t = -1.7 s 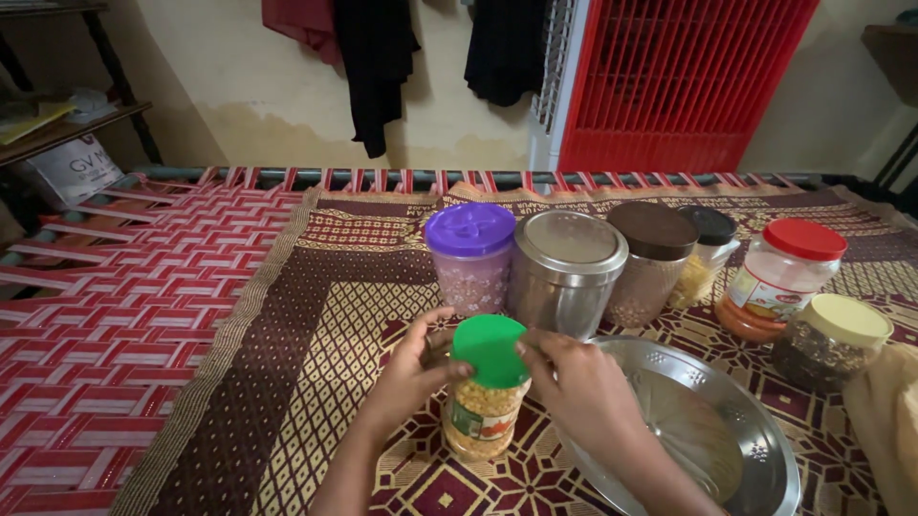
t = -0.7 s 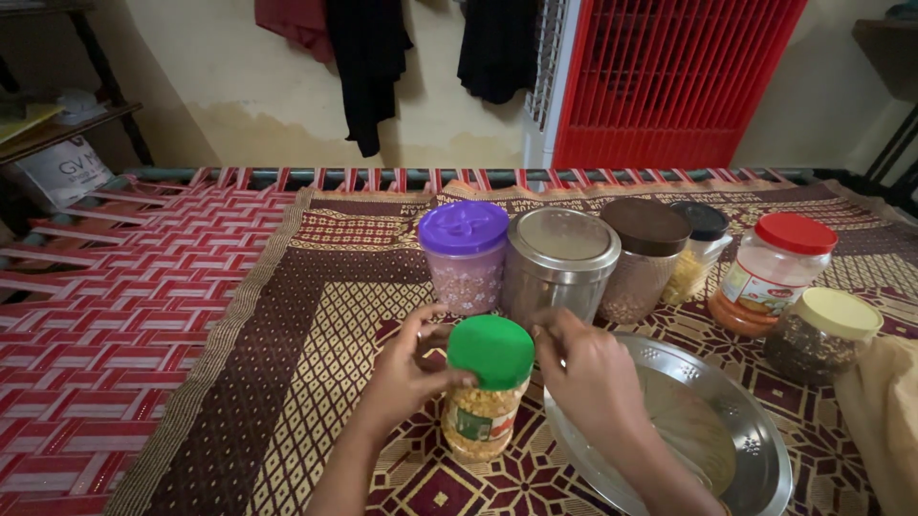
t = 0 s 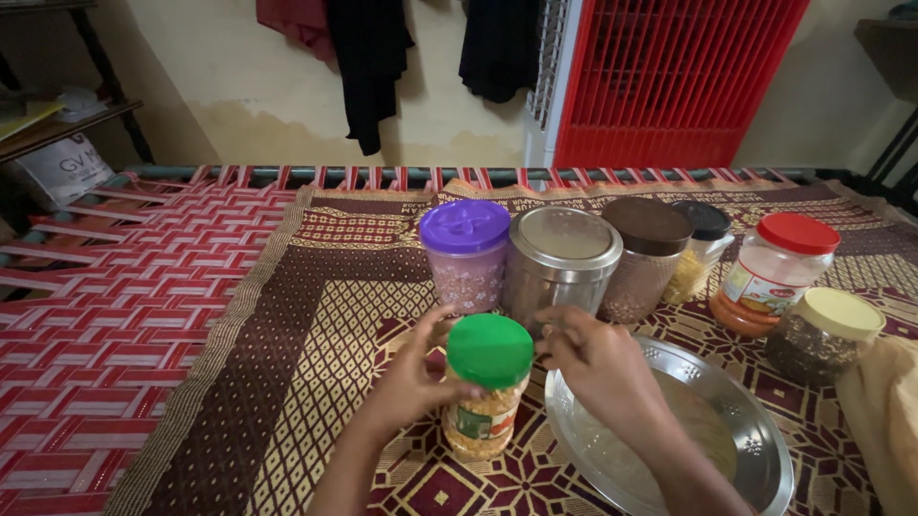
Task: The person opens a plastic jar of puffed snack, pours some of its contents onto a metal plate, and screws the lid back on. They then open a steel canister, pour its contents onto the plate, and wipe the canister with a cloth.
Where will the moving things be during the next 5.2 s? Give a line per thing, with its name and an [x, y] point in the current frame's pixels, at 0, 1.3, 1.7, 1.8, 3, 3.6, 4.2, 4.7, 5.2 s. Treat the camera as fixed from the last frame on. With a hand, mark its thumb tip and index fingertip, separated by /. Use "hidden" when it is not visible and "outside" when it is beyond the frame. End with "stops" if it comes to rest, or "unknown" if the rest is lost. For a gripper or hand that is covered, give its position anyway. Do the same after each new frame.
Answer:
plastic snack jar with green lid: [485, 390] [209, 370] [197, 376] stops
round steel plate: [668, 433] [670, 434] [655, 445] [646, 454] [653, 462] [652, 460] [650, 461] [655, 453] [683, 459]
beige cloth: [882, 420] [882, 420] [882, 420] [882, 420] [776, 469] outside [915, 507] [911, 497] outside
left hand: [482, 395]/[455, 304] [242, 334]/[108, 308] [358, 292]/[296, 250] [429, 315]/[386, 268] [535, 427]/[532, 408] [534, 428]/[530, 404] [533, 424]/[528, 411] [535, 419]/[537, 420] [560, 447]/[554, 442]
right hand: [557, 338]/[543, 319] [531, 413]/[558, 400] [565, 483]/[557, 448] [615, 495]/[600, 482] [652, 399]/[651, 354] outside [841, 425]/[816, 402] [814, 451]/[823, 426] [809, 373]/[824, 343]

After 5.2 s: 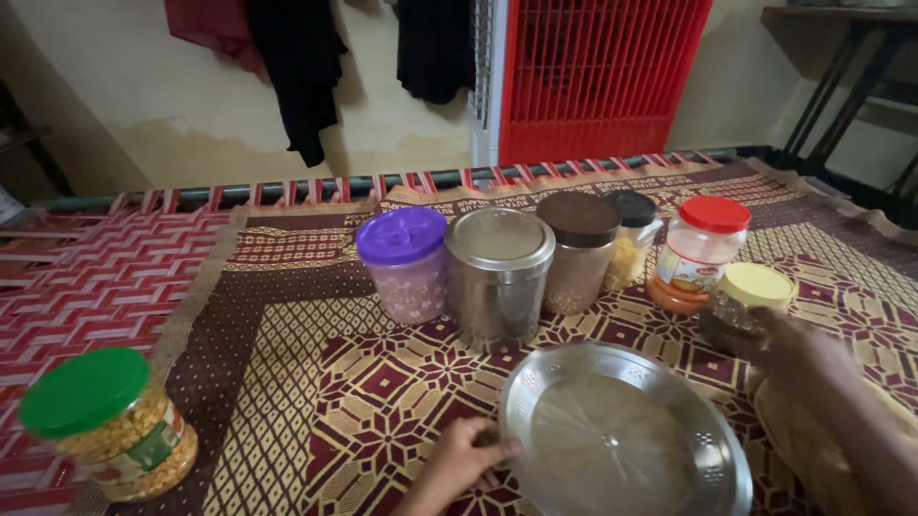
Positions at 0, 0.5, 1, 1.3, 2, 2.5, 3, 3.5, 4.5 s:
round steel plate: [622, 441] [624, 427] [624, 427] [624, 427] [633, 425] [639, 406] [639, 406] [639, 406] [631, 403]
steel canister: [498, 281] [496, 278] [501, 287] [494, 310] [487, 329] [473, 333] [445, 390] stops
round steel canister lid: [501, 238] [499, 236] [504, 268] [496, 301] [490, 321] [478, 312] [442, 344] [444, 344] [282, 297]
left hand: [513, 445]/[508, 440] [506, 425]/[506, 428] [460, 359]/[449, 348] [456, 296]/[439, 284] [447, 319]/[431, 304] [430, 306]/[414, 307] [379, 320]/[362, 358] [379, 309]/[366, 340] [299, 315]/[268, 282]
right hand: [731, 344]/[743, 315] [496, 301]/[518, 246] [506, 336]/[522, 311] [524, 377]/[523, 362] [553, 433]/[553, 378] [515, 391]/[527, 307] [490, 417]/[509, 322] [492, 420]/[505, 341] [555, 466]/[554, 430]

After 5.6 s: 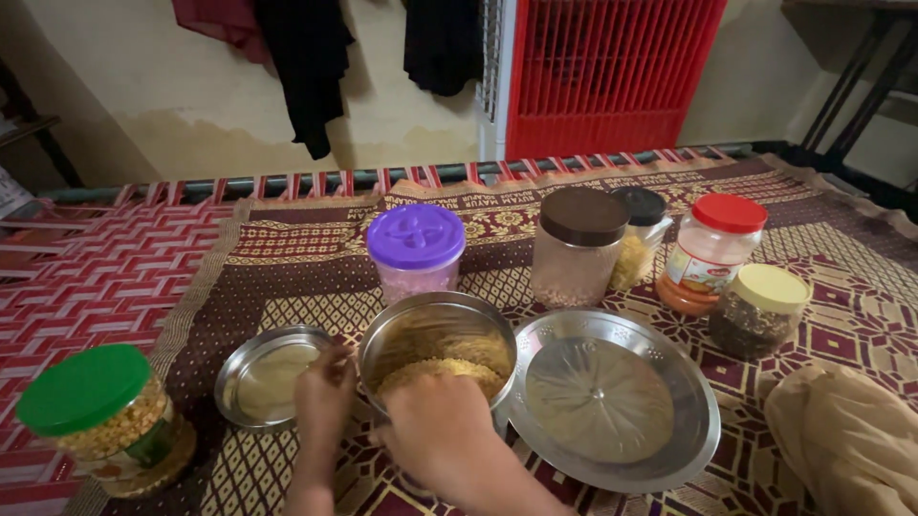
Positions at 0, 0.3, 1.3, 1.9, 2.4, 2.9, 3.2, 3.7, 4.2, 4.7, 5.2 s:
steel canister: [438, 393] [446, 386] [470, 351] [501, 351] [501, 350] [510, 350] [512, 350] [517, 351] [528, 355] [569, 353] [547, 355]
left hand: [351, 358]/[347, 349] [362, 350]/[368, 344] [417, 371]/[443, 353] [425, 371]/[449, 376] [424, 374]/[444, 378] [428, 378]/[441, 387] [423, 374]/[430, 396] [424, 370]/[429, 393] [430, 372]/[441, 394] [463, 372]/[480, 378] [442, 362]/[462, 379]
right hand: [371, 444]/[408, 424] [377, 422]/[413, 417] [503, 306]/[504, 333] [564, 291]/[552, 307] [572, 293]/[561, 301] [585, 294]/[576, 295] [585, 293]/[574, 298] [599, 290]/[584, 292] [599, 284]/[586, 300] [637, 291]/[632, 310] [611, 292]/[606, 310]

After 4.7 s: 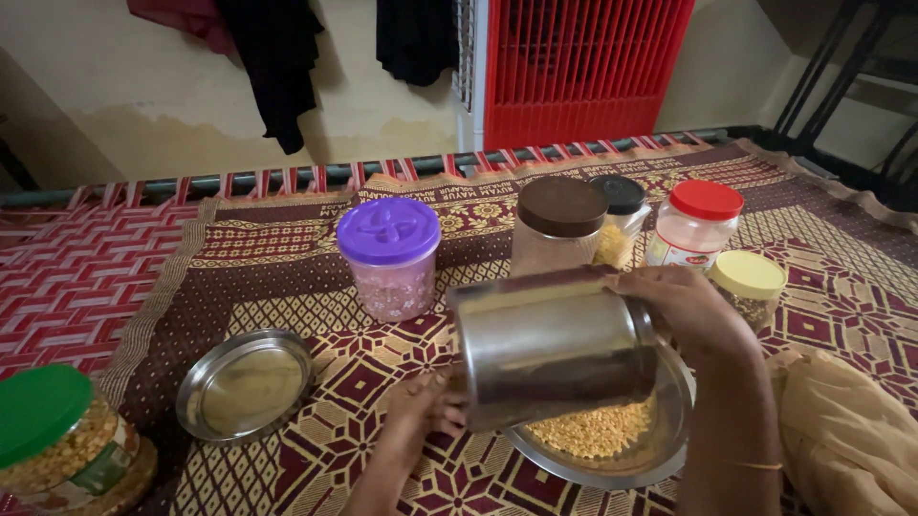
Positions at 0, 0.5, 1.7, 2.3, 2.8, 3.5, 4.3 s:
steel canister: [552, 347] [530, 350] [538, 345] [497, 343] [551, 337] [544, 343] [570, 330]
left hand: [444, 372]/[463, 376] [422, 362]/[444, 378] [411, 346]/[437, 362] [370, 341]/[397, 365] [419, 344]/[449, 358] [412, 350]/[441, 359] [434, 361]/[463, 362]
right hand: [619, 281]/[615, 300] [593, 282]/[588, 301] [619, 282]/[612, 296] [571, 285]/[567, 298] [633, 276]/[625, 292] [644, 286]/[635, 294] [667, 280]/[662, 295]

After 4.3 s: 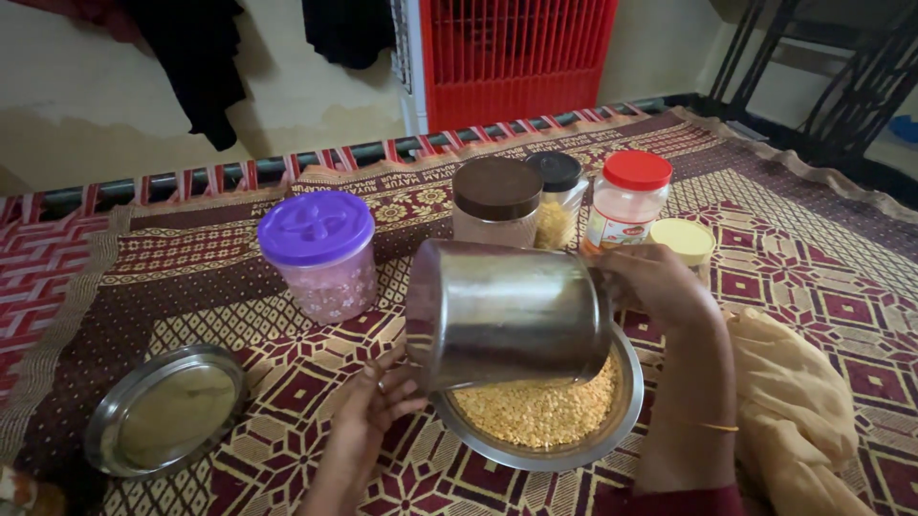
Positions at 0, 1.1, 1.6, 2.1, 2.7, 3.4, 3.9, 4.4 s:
steel canister: [509, 315] [478, 313] [464, 308] [482, 304] [479, 301] [484, 288] [521, 286] [537, 284]
left hand: [372, 361]/[406, 357] [324, 345]/[369, 348] [294, 339]/[344, 338] [321, 342]/[367, 340] [308, 337]/[361, 333] [346, 337]/[374, 317] [399, 379]/[420, 308] [412, 388]/[440, 313]
right hand: [600, 256]/[597, 272] [573, 258]/[572, 281] [562, 260]/[563, 283] [583, 266]/[580, 279] [582, 263]/[574, 274] [573, 261]/[563, 267] [575, 271]/[561, 264] [587, 277]/[572, 259]

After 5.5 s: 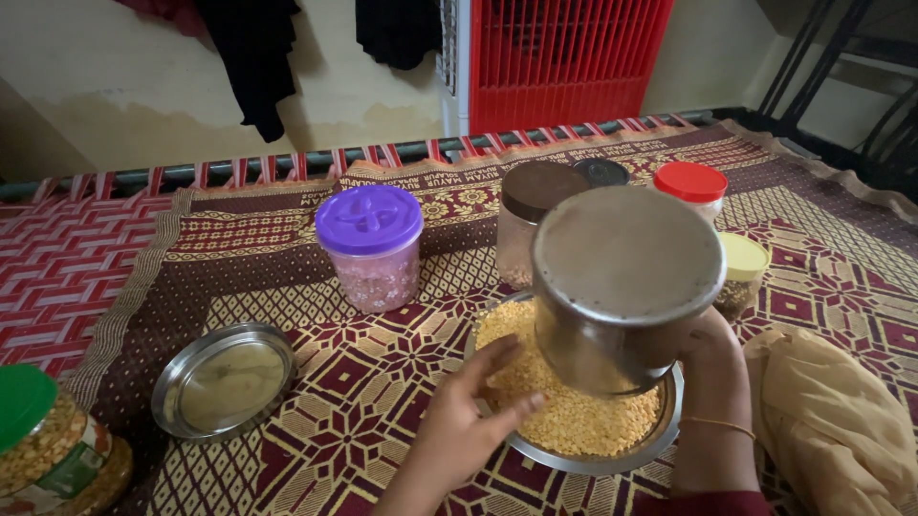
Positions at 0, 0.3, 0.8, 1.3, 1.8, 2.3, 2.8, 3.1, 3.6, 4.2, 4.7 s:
steel canister: [624, 290] [644, 284] [607, 269] [429, 299] [406, 334] [388, 342] stops
left hand: [548, 396]/[518, 338] [509, 395]/[480, 354] [469, 357]/[442, 322] [282, 290]/[281, 264] [336, 298]/[339, 294] [329, 324]/[327, 317] [329, 323]/[329, 316] [329, 321]/[330, 311] [327, 319]/[327, 311] [327, 317]/[324, 311] [325, 319]/[317, 314]
right hand: [647, 277]/[632, 260] [652, 272]/[640, 258] [657, 250]/[649, 238] [497, 259]/[504, 238] [377, 390]/[374, 378] [504, 261]/[513, 258] [469, 297]/[480, 277] [473, 319]/[479, 293] [466, 336]/[486, 301] [491, 381]/[492, 343] [477, 418]/[468, 371]

